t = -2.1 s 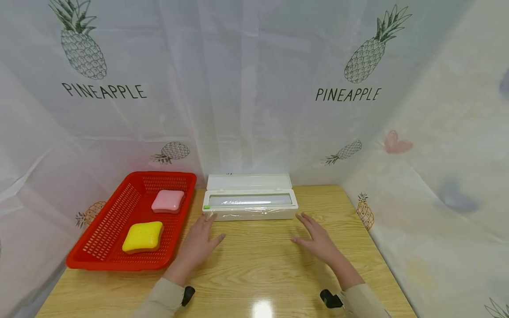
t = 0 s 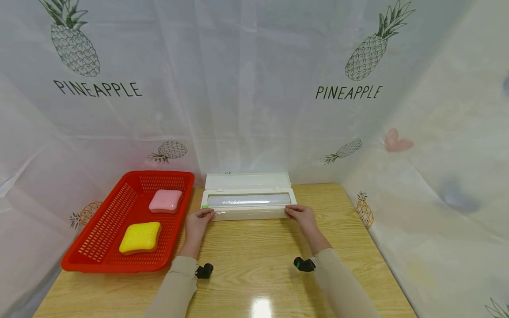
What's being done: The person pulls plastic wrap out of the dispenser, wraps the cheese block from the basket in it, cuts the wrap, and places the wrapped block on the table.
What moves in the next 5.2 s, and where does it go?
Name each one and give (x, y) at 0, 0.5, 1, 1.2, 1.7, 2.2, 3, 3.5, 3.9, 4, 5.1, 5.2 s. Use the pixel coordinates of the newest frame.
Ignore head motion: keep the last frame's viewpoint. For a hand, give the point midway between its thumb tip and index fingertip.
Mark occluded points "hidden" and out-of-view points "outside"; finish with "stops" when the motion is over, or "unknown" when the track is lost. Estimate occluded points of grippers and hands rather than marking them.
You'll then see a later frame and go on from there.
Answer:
clear plastic wrap sheet: (250, 211) (250, 210) (249, 206) (249, 202) (250, 198) (250, 192) (250, 186) (249, 182) (249, 177) (249, 177) (249, 167) (249, 166)
left hand: (213, 213) (214, 215) (213, 205) (213, 200) (211, 191) (209, 183) (207, 170) (205, 162) (203, 154) (203, 153) (199, 135) (199, 134)
right hand: (288, 210) (287, 212) (288, 205) (289, 200) (290, 192) (291, 183) (293, 170) (294, 161) (296, 153) (295, 151) (301, 131) (302, 129)

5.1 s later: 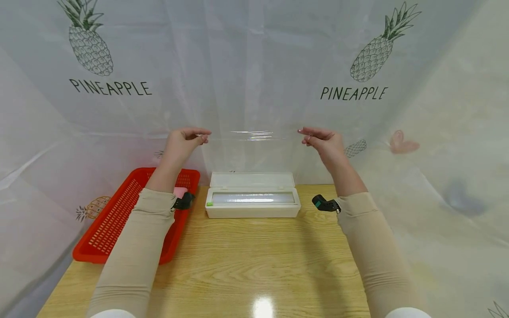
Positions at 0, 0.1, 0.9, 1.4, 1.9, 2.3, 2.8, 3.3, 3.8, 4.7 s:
clear plastic wrap sheet: (254, 165) (254, 164) (255, 160) (255, 160) (258, 165) (258, 172) (256, 190) (256, 219) (254, 233) (252, 246)
left hand: (206, 134) (206, 132) (206, 125) (202, 128) (201, 137) (197, 158) (196, 194) (198, 238) (199, 270) (208, 289)
right hand: (306, 131) (306, 129) (310, 124) (316, 125) (325, 133) (332, 156) (336, 185) (332, 223) (323, 253) (304, 277)

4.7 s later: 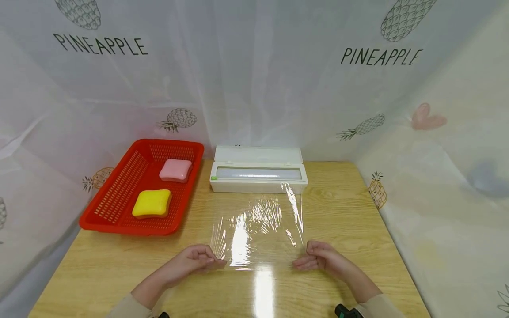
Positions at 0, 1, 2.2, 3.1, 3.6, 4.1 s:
clear plastic wrap sheet: (258, 226) (258, 232) (256, 239) stops
left hand: (212, 268) (220, 293) (196, 240) (156, 204) stops
right hand: (312, 258) (305, 282) (292, 238) (254, 217) (241, 225) (240, 230)

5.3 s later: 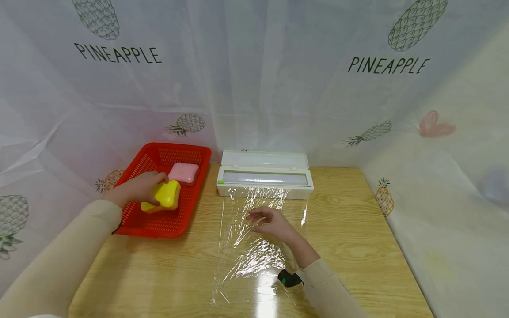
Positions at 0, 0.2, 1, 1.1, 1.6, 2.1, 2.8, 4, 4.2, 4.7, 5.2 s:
yellow cheese block: (162, 196) (164, 192) (194, 196) (200, 198) (230, 216) (250, 225) (263, 228) (265, 244) stops
left hand: (161, 196) (162, 192) (193, 199) (199, 201) (229, 219) (250, 229) (250, 228) (254, 244) stops
right hand: (251, 224) (249, 223) (246, 220) (246, 219) (245, 225) (255, 228) (278, 226) (280, 243) stops

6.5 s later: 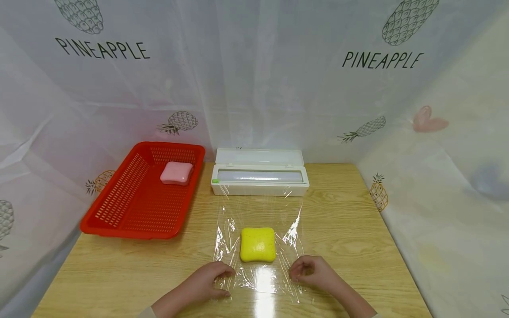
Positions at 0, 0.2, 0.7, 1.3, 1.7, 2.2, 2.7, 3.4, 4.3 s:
clear plastic wrap sheet: (259, 241) (259, 241) (259, 241) (259, 241) (259, 241) (259, 242) (259, 241) (260, 239) (260, 231)
left hand: (232, 290) (225, 301) (212, 311) (210, 311) (209, 310) (211, 306) (211, 308) (212, 300) (212, 267)
right hand: (295, 280) (302, 289) (311, 309) (312, 309) (312, 311) (311, 304) (311, 296) (311, 286) (313, 260)

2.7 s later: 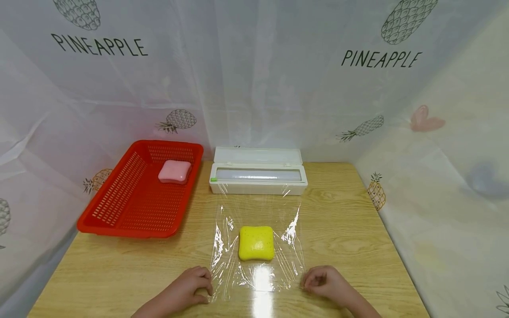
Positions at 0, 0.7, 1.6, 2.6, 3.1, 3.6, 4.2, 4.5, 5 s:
clear plastic wrap sheet: (258, 239) (258, 238) (258, 230) stops
left hand: (209, 307) (210, 299) (210, 266) (214, 234) (216, 234) (219, 240) stops
right hand: (309, 294) (310, 284) (311, 259) (302, 233) (301, 233) (303, 234) (301, 235) (299, 237) (297, 239)

